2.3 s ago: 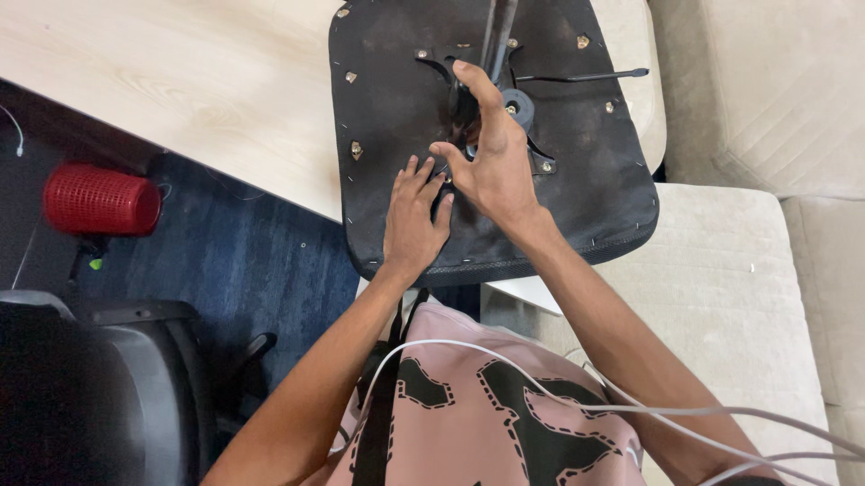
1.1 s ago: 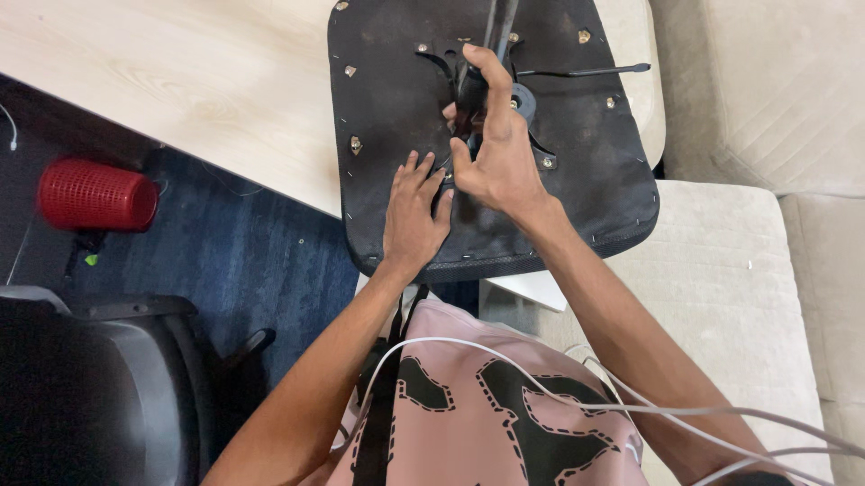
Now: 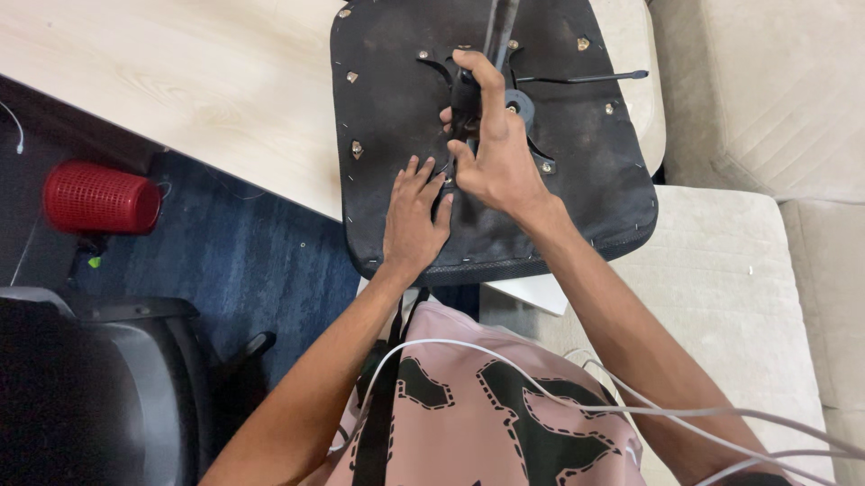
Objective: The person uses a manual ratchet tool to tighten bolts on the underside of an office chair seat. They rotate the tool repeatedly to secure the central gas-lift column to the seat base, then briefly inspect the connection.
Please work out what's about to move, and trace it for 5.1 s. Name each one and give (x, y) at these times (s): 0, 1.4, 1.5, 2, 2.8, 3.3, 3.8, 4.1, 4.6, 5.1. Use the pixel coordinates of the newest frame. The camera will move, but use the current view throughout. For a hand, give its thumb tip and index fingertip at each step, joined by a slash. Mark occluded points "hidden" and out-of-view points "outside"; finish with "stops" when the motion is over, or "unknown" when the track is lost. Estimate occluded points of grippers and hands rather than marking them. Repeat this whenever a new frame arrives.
right hand: (456, 143)/(469, 63) (438, 145)/(457, 60) (437, 144)/(468, 58) (435, 150)/(457, 73) (448, 147)/(471, 66) (433, 147)/(450, 61) (440, 140)/(467, 49) (451, 140)/(471, 57) (448, 143)/(470, 59) (447, 135)/(477, 55)

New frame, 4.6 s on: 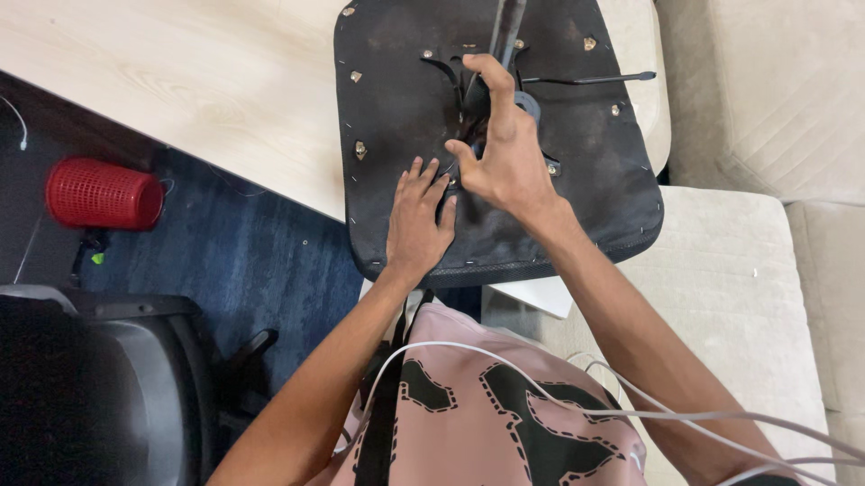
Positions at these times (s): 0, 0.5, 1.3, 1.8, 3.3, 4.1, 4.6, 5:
black ratchet screwdriver: (476, 105) (481, 106) (471, 101) (472, 103) (458, 112) (454, 114) (430, 127) (441, 136)
left hand: (453, 198)/(445, 175) (453, 197)/(445, 175) (452, 198)/(444, 176) (452, 198)/(444, 175) (452, 198)/(443, 173) (452, 205)/(443, 174) (453, 220)/(442, 187) (450, 222)/(446, 186)
right hand: (453, 144)/(478, 61) (452, 137)/(484, 57) (446, 139)/(471, 53) (447, 142)/(472, 58) (441, 147)/(455, 68) (457, 149)/(448, 66) (440, 157)/(415, 83) (447, 162)/(429, 93)

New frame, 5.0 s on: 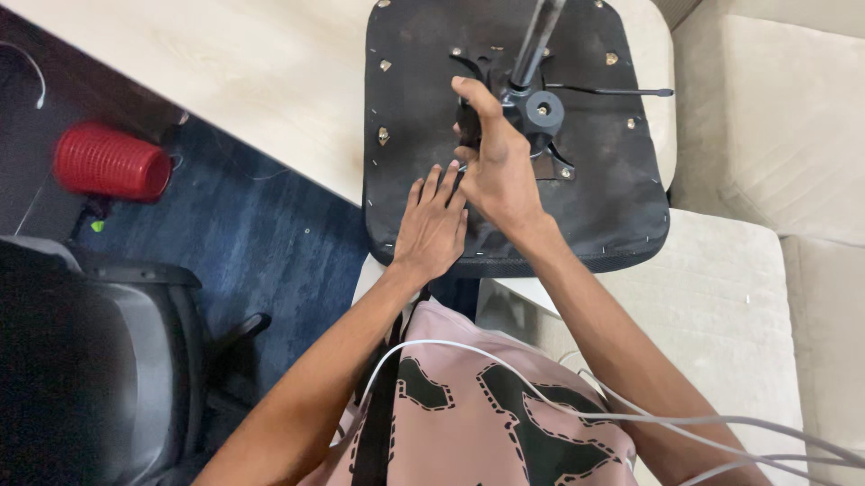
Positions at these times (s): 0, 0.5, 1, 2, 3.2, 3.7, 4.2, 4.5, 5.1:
black ratchet screwdriver: (469, 124) (487, 123) (492, 115) (502, 112) (501, 107) (500, 113) (503, 111) (495, 113) (495, 113)
left hand: (463, 214)/(462, 179) (464, 213)/(472, 170) (471, 191)/(471, 169) outside/(680, 461) outside/(650, 482) outside (492, 215)/(553, 220) (452, 183)/(450, 153) (466, 177)/(470, 167)
right hand: (470, 152)/(464, 80) (478, 155)/(489, 85) (482, 152)/(497, 74) (492, 147)/(510, 66) (490, 144)/(509, 66) (482, 146)/(506, 71) (476, 139)/(515, 74) (470, 119)/(489, 79) (477, 112)/(485, 80)

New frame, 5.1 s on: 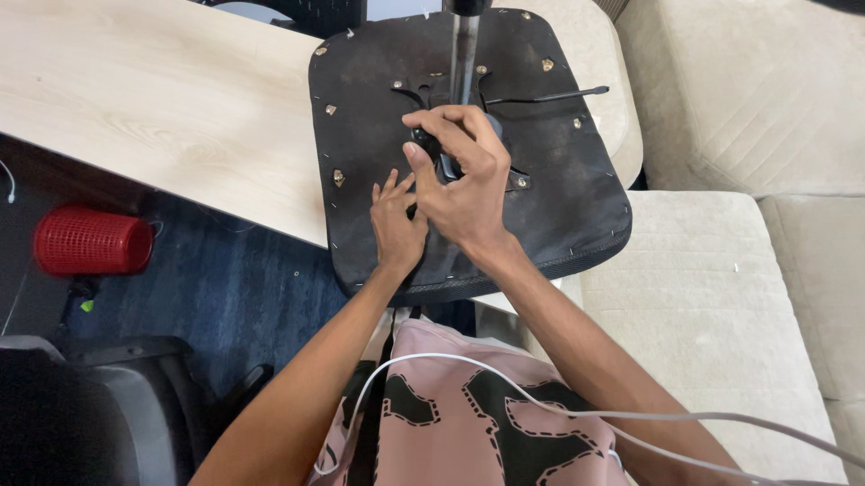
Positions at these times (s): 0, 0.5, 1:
right hand: (408, 151)/(408, 120) (413, 148)/(397, 120) (420, 136)/(412, 108)

